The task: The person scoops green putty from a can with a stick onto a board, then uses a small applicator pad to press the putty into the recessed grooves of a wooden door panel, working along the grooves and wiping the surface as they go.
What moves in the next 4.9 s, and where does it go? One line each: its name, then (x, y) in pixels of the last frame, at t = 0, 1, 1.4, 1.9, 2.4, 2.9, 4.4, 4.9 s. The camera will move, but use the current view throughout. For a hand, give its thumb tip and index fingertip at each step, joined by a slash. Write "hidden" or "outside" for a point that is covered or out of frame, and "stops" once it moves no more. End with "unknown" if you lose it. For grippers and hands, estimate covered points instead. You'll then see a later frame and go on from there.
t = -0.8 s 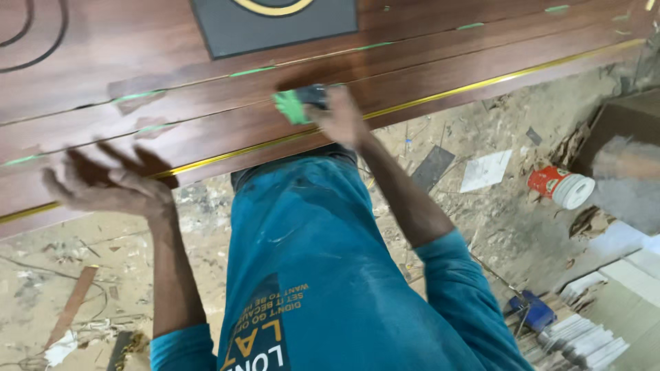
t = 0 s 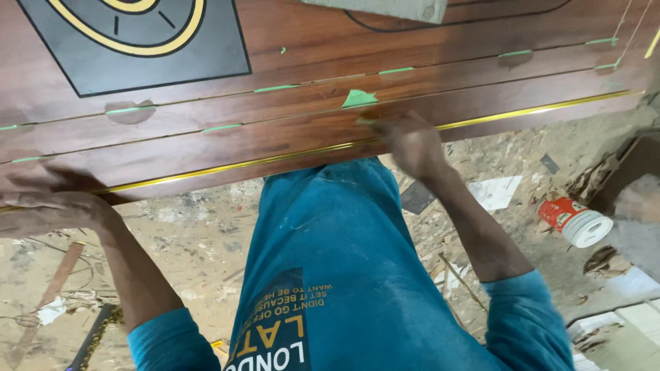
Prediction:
dark flat putty applicator with green putty: (375, 126) (389, 116) (350, 118) (482, 84) (469, 109) (528, 64) outside outside
right hand: (392, 125)/(385, 116) (391, 125)/(381, 117) (360, 126)/(358, 120) (490, 97)/(487, 81) (479, 116)/(469, 106) (532, 65)/(534, 59) outside (421, 9)/outside

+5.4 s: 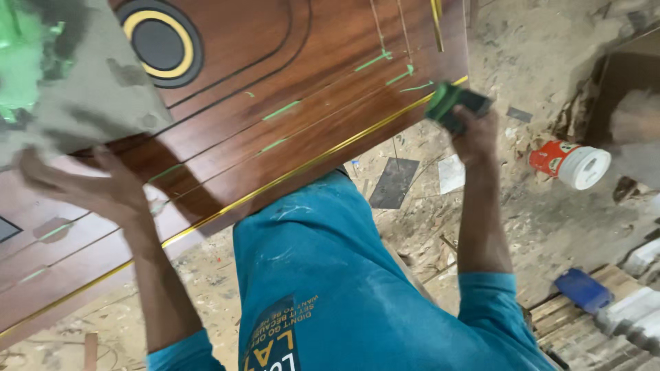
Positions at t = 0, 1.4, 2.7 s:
dark flat putty applicator with green putty: (456, 106) (448, 28) outside
left hand: (113, 153)/(52, 147) (408, 55)/(412, 31) outside
right hand: (451, 109)/(456, 94) (457, 36)/(456, 20) outside/(340, 3)

